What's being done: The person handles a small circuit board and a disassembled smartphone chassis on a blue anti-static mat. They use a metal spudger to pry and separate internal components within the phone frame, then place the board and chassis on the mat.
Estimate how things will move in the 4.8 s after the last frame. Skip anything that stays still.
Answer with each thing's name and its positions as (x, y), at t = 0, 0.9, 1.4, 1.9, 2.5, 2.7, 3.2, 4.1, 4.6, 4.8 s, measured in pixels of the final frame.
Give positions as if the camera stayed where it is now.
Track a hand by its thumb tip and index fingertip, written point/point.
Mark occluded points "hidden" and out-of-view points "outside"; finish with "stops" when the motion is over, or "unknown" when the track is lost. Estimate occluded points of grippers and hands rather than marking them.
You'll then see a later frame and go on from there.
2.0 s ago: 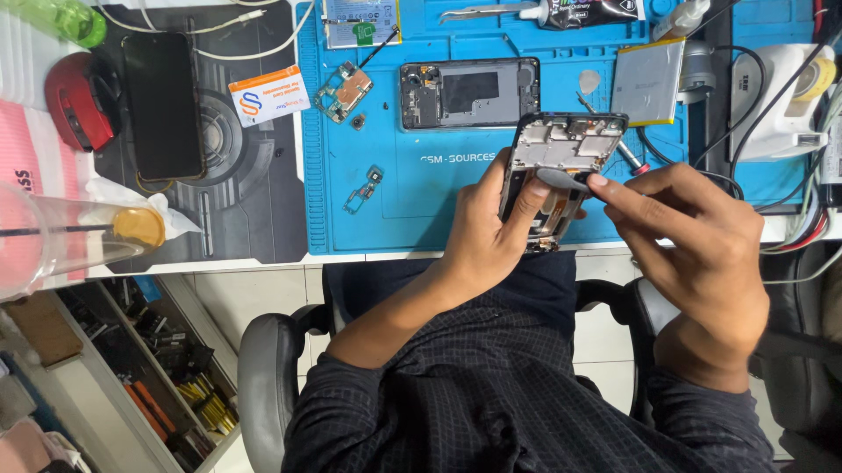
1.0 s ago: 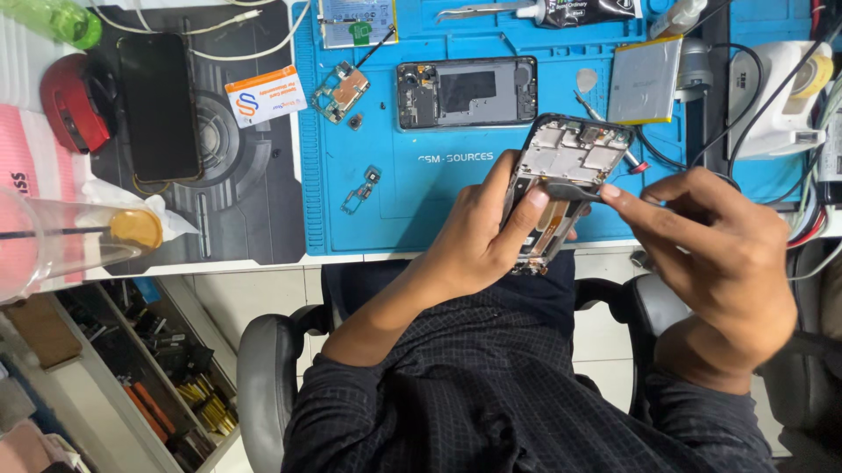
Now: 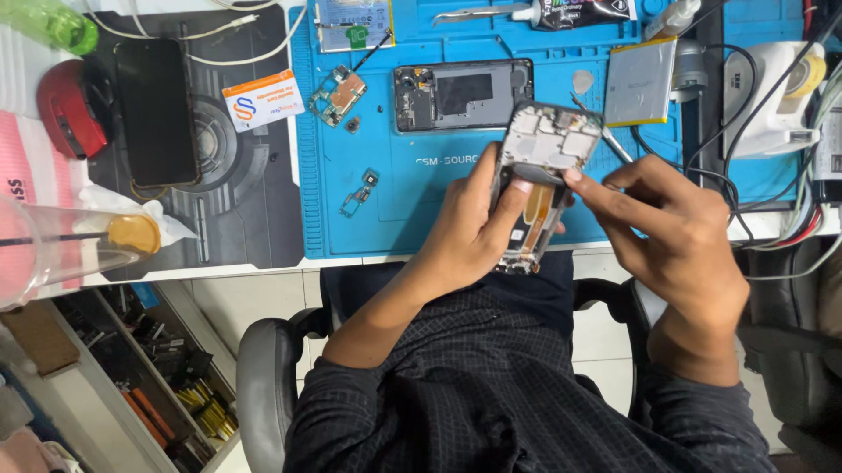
smartphone chassis with orange flex cables: (539, 187) (527, 182) (533, 183) (544, 188) (530, 184) (529, 181) stops
dark gray toothbrush-like tool: (588, 187) (594, 189) (599, 191) (601, 195) (641, 188) (634, 193) (623, 183) (619, 183) stops
left hand: (526, 178)/(537, 157) (519, 175)/(532, 156) (520, 173)/(535, 152) (528, 182)/(544, 157) (548, 188)/(549, 155) (551, 186)/(549, 155) (537, 172)/(538, 148) stops
right hand: (598, 203)/(578, 174) (597, 208)/(576, 178) (603, 205)/(580, 175) (613, 216)/(589, 183) (646, 208)/(633, 168) (638, 213)/(628, 172) (627, 198)/(615, 160) (622, 202)/(610, 163) stops

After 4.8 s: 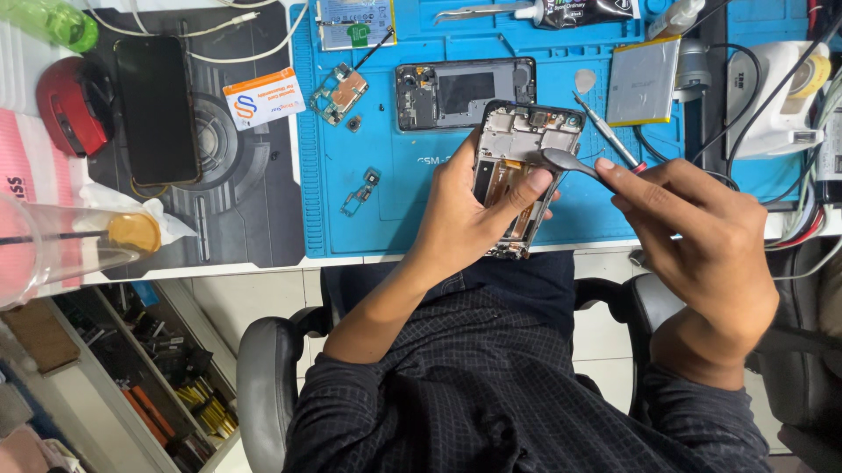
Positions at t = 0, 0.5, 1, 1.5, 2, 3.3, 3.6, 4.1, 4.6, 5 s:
smartphone chassis with orange flex cables: (524, 176) (521, 178) (527, 179) (533, 187) (533, 184) (545, 174) (576, 206) (579, 200) (565, 150) (553, 143)
dark gray toothbrush-like tool: (616, 181) (615, 182) (606, 196) (609, 203) (610, 204) (637, 147) (655, 164) (659, 149) (591, 207) (567, 185)
left hand: (540, 174)/(536, 145) (538, 170)/(535, 151) (540, 184)/(534, 149) (535, 193)/(527, 155) (534, 197)/(528, 153) (498, 194)/(539, 162) (531, 221)/(550, 153) (553, 202)/(569, 160) (526, 172)/(531, 126) (514, 167)/(513, 121)
right hand: (617, 197)/(606, 161) (616, 197)/(604, 161) (611, 213)/(591, 179) (625, 224)/(592, 189) (630, 229)/(593, 190) (585, 191)/(595, 145) (610, 189)/(621, 156) (603, 168)/(638, 120) (600, 221)/(589, 174) (575, 220)/(561, 171)

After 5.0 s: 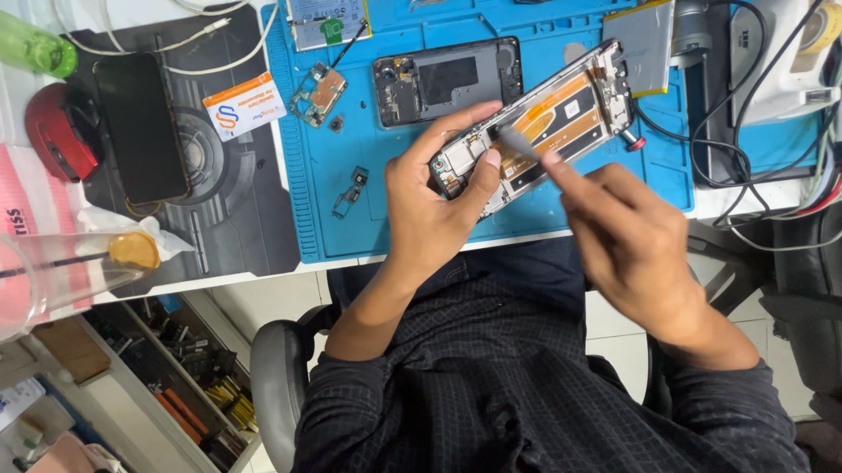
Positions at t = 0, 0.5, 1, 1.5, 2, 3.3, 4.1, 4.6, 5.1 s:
smartphone chassis with orange flex cables: (537, 129) (536, 127) (539, 129) (541, 131) (540, 129) (526, 109) (525, 109) (527, 87) (527, 74)
dark gray toothbrush-like tool: (556, 171) (552, 184) (560, 175) (554, 182) (554, 181) (563, 205) (562, 202) (605, 181) (581, 142)
left hand: (499, 157)/(493, 109) (493, 153)/(488, 112) (498, 159)/(493, 111) (499, 162)/(493, 117) (493, 160)/(490, 112) (486, 143)/(465, 85) (482, 147)/(468, 101) (465, 124)/(471, 83) (457, 116)/(467, 78)
right hand: (569, 207)/(547, 158) (568, 217)/(540, 166) (575, 211)/(551, 162) (568, 217)/(541, 167) (572, 224)/(545, 168) (581, 238)/(542, 191) (584, 240)/(548, 191) (591, 203)/(575, 169) (571, 173)/(555, 137)

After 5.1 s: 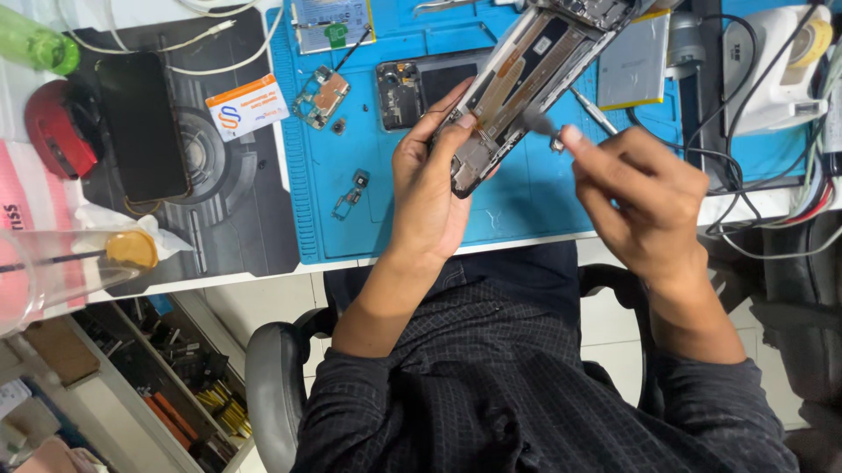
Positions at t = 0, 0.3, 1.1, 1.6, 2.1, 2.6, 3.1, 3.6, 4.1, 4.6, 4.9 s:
smartphone chassis with orange flex cables: (533, 81) (530, 78) (518, 81) (528, 75) (533, 92) (412, 102) (387, 103) (387, 99) (387, 99) (391, 101) (381, 103)
dark gray toothbrush-like tool: (584, 148) (562, 175) (576, 168) (586, 157) (684, 139) (556, 193) (540, 191) (567, 149) (525, 193) (532, 196) (524, 195)
left hand: (463, 120)/(473, 83) (468, 116)/(478, 82) (458, 122)/(460, 86) (434, 131)/(467, 85) (448, 138)/(504, 133) (348, 119)/(432, 52) (323, 137)/(391, 45) (326, 135)/(397, 47) (330, 153)/(391, 56) (329, 150)/(394, 55) (320, 149)/(384, 59)
right hand: (573, 179)/(560, 143) (578, 179)/(561, 146) (572, 183)/(559, 150) (567, 177)/(572, 127) (555, 168)/(581, 105) (550, 203)/(546, 144) (548, 198)/(529, 162) (566, 169)/(554, 137) (534, 213)/(511, 176) (538, 215)/(515, 175) (533, 211)/(512, 175)

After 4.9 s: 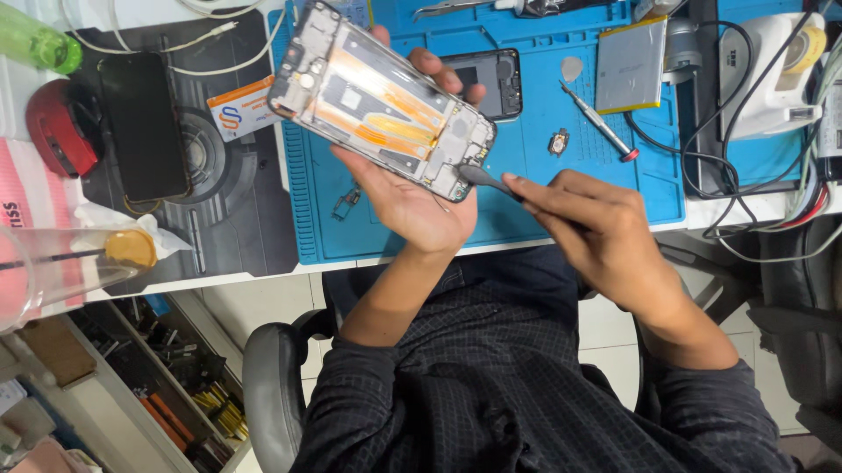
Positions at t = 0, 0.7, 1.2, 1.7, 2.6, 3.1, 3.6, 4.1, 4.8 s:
smartphone chassis with orange flex cables: (382, 105) (434, 111) (448, 113) (486, 142) (493, 203) (505, 204) (503, 203) (510, 204) (528, 188)
dark gray toothbrush-like tool: (524, 197) (539, 188) (544, 215) (545, 250) (623, 202) (638, 173) (638, 180) (635, 177) (620, 185)
left hand: (320, 150)/(384, 61) (348, 116)/(430, 61) (365, 110)/(455, 59) (435, 99)/(541, 115) (449, 159)/(525, 209) (460, 176)/(539, 188) (467, 179)/(543, 186) (480, 183)/(546, 194) (498, 222)/(548, 167)
right hand: (533, 213)/(512, 177) (556, 183)/(538, 162) (569, 184)/(552, 177) (549, 249)/(540, 231) (624, 207)/(642, 201) (639, 176)/(672, 178) (629, 181)/(660, 177) (628, 181)/(659, 176) (633, 176)/(648, 177)

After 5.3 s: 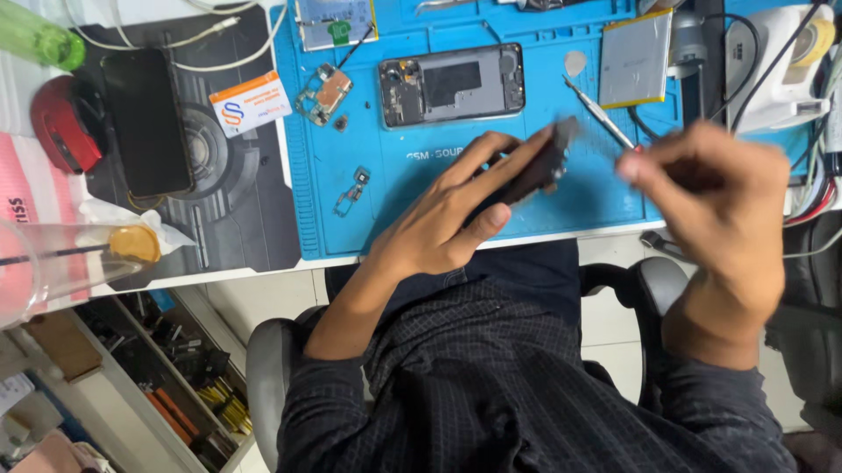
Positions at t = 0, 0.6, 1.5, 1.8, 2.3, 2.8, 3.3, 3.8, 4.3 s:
smartphone chassis with orange flex cables: (530, 175) (512, 171) (507, 151) (511, 146) (513, 147) (520, 150) (528, 169) (531, 174) (513, 146)
dark gray toothbrush-like tool: (629, 160) (576, 195) (579, 193) (561, 219) (560, 226) (562, 230) (629, 154) (613, 177) (554, 236)
left hand: (500, 216)/(535, 134) (487, 162)/(532, 136) (490, 135)/(515, 94) (488, 133)/(511, 90) (492, 129)/(514, 89) (495, 135)/(520, 89) (528, 199)/(529, 106) (513, 189)/(547, 126) (457, 135)/(512, 87)
right hand: (639, 157)/(655, 152) (580, 193)/(604, 194) (571, 210)/(588, 206) (566, 218)/(578, 208) (567, 224)/(581, 218) (567, 226)/(575, 218) (621, 159)/(653, 159) (620, 177)/(646, 173) (562, 233)/(575, 224)

